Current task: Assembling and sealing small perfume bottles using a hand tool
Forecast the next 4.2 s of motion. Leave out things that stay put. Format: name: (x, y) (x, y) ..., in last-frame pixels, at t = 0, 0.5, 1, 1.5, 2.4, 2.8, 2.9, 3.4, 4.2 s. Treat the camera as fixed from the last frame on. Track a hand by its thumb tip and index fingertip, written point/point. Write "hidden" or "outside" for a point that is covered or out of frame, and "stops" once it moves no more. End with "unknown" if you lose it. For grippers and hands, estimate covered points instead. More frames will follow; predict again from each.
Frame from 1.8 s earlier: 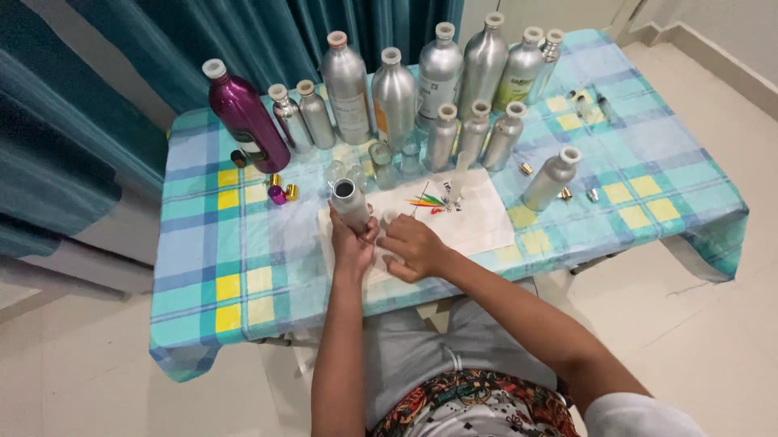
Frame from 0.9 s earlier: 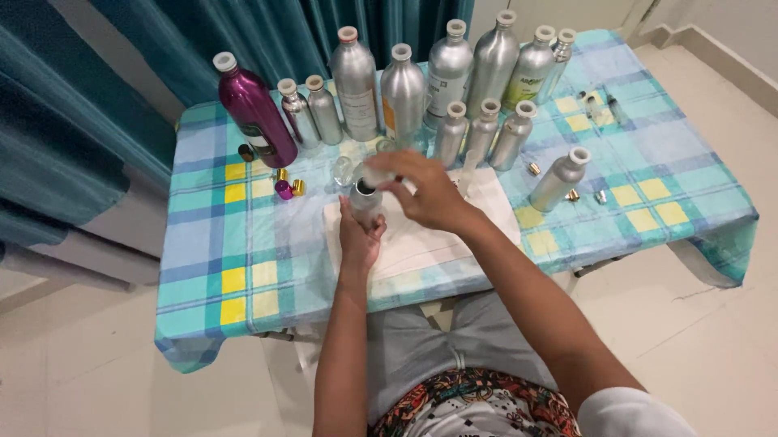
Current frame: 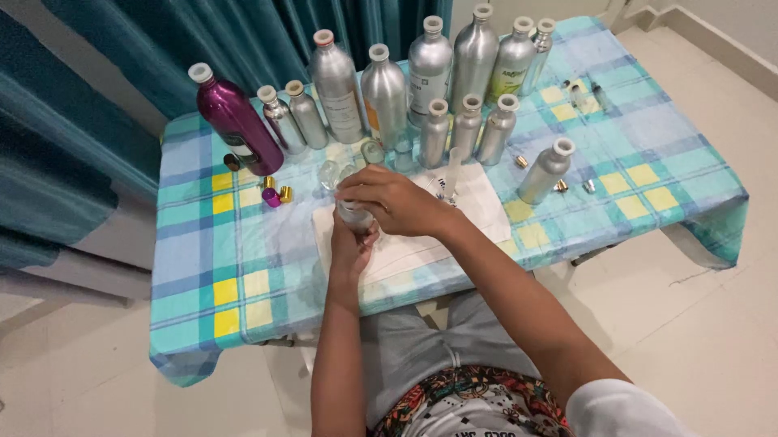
white plastic bottle stopper: (348, 198) (352, 196) (359, 201) (357, 198) (365, 207) (364, 201) stops
left hand: (338, 200)/(363, 204) (344, 204)/(364, 205) (341, 201)/(370, 210) (343, 202)/(373, 212) (345, 198)/(378, 210) (346, 195)/(380, 209) (348, 195)/(381, 209) (346, 196)/(378, 209) (344, 198)/(374, 208)
right hand: (350, 203)/(337, 194) (340, 211)/(341, 177) (346, 213)/(349, 191) (352, 205)/(349, 184) (353, 219)/(355, 188) (353, 224)/(365, 182) (359, 218)/(363, 186) (359, 217)/(361, 178) (373, 213)/(359, 190)

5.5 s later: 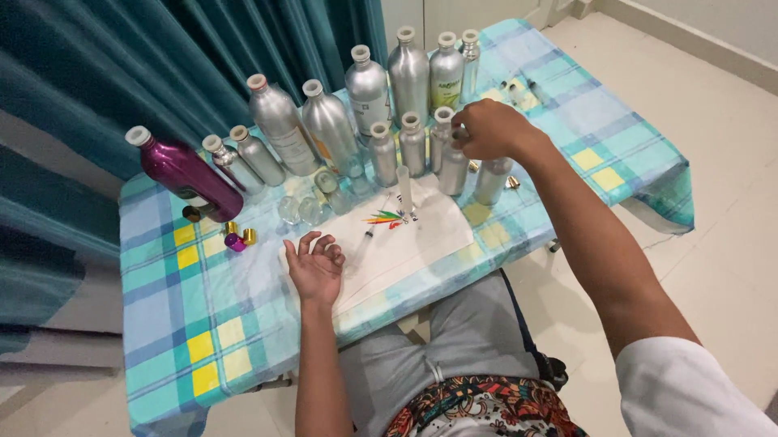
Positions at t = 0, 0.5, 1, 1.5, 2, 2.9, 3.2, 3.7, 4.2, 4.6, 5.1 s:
small aluminium bottle: (439, 141) (439, 141) (427, 84) (317, 238) (321, 250) (320, 248) (320, 246) (321, 242) (328, 252) (316, 250) (309, 252)
white plastic bottle stopper: (444, 114) (444, 114) (429, 42) (296, 219) (295, 244) (299, 240) (298, 238) (305, 228) (343, 237) stops
clear plastic syringe: (361, 248) (361, 248) (361, 248) hidden hidden hidden hidden hidden hidden hidden (363, 231)
left hand: (284, 242)/(317, 234) (290, 238)/(318, 234) (302, 236)/(321, 235) (307, 239)/(323, 231) (302, 237)/(322, 235) (298, 233)/(326, 238) (298, 233)/(324, 242) (300, 233)/(325, 239) (307, 236)/(324, 241) (299, 236)/(318, 241) (294, 241)/(318, 242)
right hand: (458, 147)/(458, 134) (437, 126)/(447, 98) (408, 54)/(440, 46) (288, 235)/(309, 216) (289, 258)/(293, 235) (304, 254)/(292, 214) (302, 250)/(289, 212) (304, 238)/(303, 200) (343, 247)/(337, 226) (370, 253)/(361, 247) (363, 244)/(354, 237)

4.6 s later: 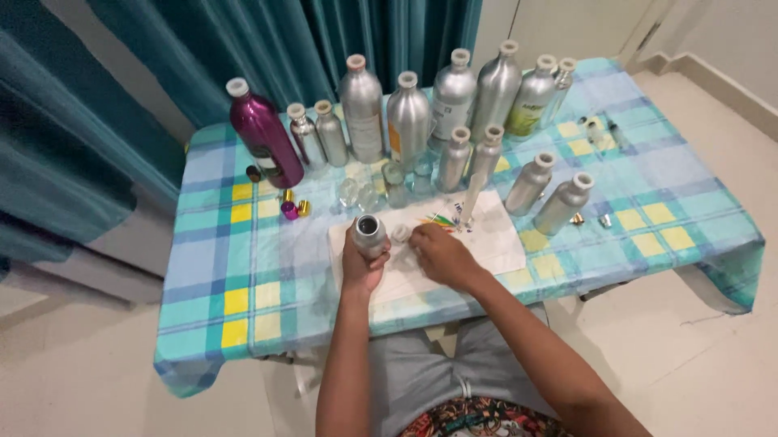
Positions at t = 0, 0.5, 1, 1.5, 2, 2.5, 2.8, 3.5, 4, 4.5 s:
clear plastic syringe: hidden (420, 230) (472, 112) (387, 162) (378, 183) (374, 184) (373, 186) (388, 185) (562, 95) (538, 78)
right hand: (420, 253)/(413, 244) (417, 242)/(410, 233) (492, 110)/(486, 46) (397, 147)/(375, 134) (383, 162)/(363, 158) (380, 150)/(364, 167) (384, 160)/(358, 180) (404, 155)/(370, 200) (626, 53)/(529, 121) (562, 29)/(518, 102)

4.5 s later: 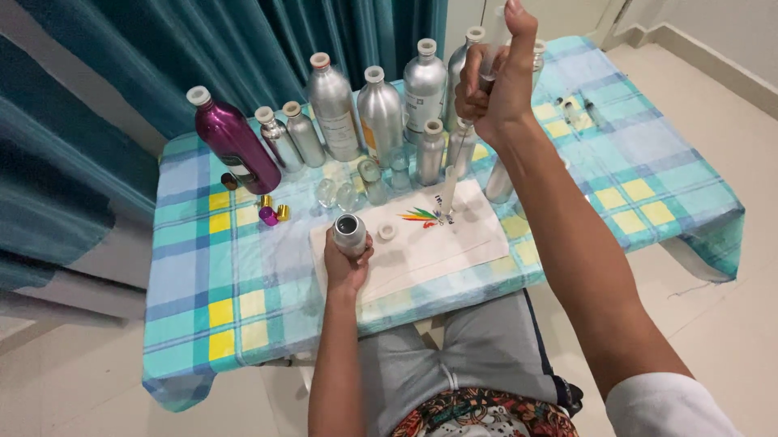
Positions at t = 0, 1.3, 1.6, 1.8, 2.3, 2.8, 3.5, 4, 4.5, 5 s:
white plastic bottle stopper: (387, 231) (387, 231) (387, 231) (387, 231) (379, 224) (353, 195) (338, 216) (347, 217) (351, 220) (353, 221)
clear plastic syringe: (491, 61) (493, 61) (407, 221) hidden hidden hidden hidden hidden hidden hidden
right hand: (509, 8)/(475, 88) (498, 23)/(485, 59) (410, 217)/(403, 230) (374, 274)/(380, 267) (381, 242)/(375, 224) (349, 210)/(353, 175) (341, 227)/(329, 218) (348, 232)/(343, 203) (348, 234)/(352, 206) (356, 230)/(351, 209)

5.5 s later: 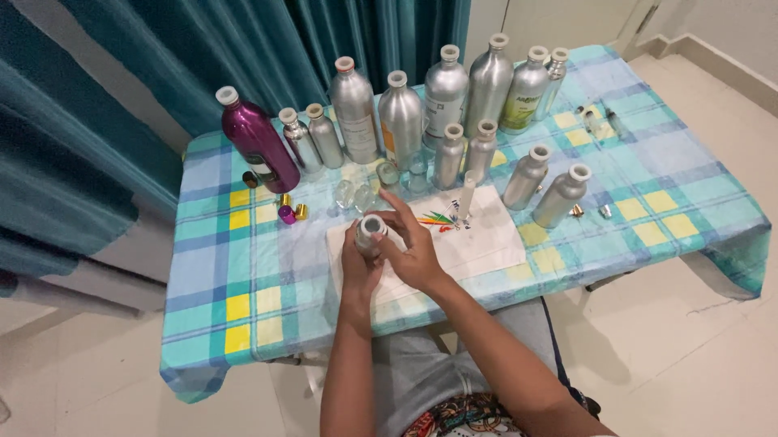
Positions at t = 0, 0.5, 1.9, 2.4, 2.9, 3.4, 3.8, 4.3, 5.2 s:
small aluminium bottle: (370, 237) (371, 233) (545, 75) (509, 158) stops
small aluminium bottle: (479, 152) (479, 152) (479, 152) (479, 152) (479, 152) (486, 145) (442, 120) (371, 238) (373, 239)
white plastic bottle stopper: (372, 225) (375, 220) (562, 32) (524, 122) stops
white plastic bottle stopper: (487, 126) (487, 126) (487, 126) (487, 126) (487, 126) (495, 105) (444, 83) (367, 219) (372, 222)
right hand: (373, 232)/(380, 194) (365, 235)/(376, 210) (546, 48)/(556, 40) (517, 130)/(518, 120) (511, 133)/(519, 115) (477, 117)/(498, 110) (417, 95)/(452, 83) (350, 225)/(378, 217) (369, 236)/(364, 209)

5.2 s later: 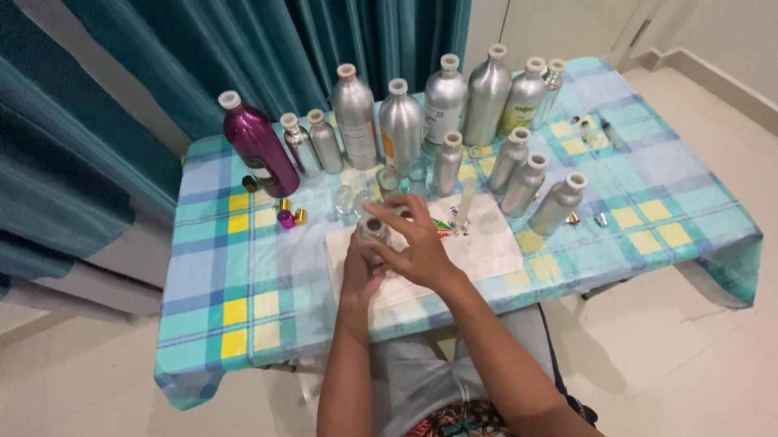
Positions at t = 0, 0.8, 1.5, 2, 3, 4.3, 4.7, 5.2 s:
small aluminium bottle: (373, 243) (374, 239) (372, 238) (366, 240) (357, 240) (367, 241) stops
white plastic bottle stopper: (373, 225) (372, 217) (368, 215) (395, 204) (396, 255) hidden hidden hidden
left hand: (361, 222)/(379, 228) (359, 221)/(382, 232) (360, 223)/(383, 235) (353, 224)/(376, 234) (344, 230)/(370, 233) (356, 224)/(370, 231) stops
right hand: (370, 239)/(366, 211) (369, 226)/(370, 190) (364, 224)/(364, 187) (391, 215)/(400, 192) (402, 253)/(393, 246) (368, 178)/(344, 166) (373, 180)/(347, 174) (371, 186)/(350, 182)

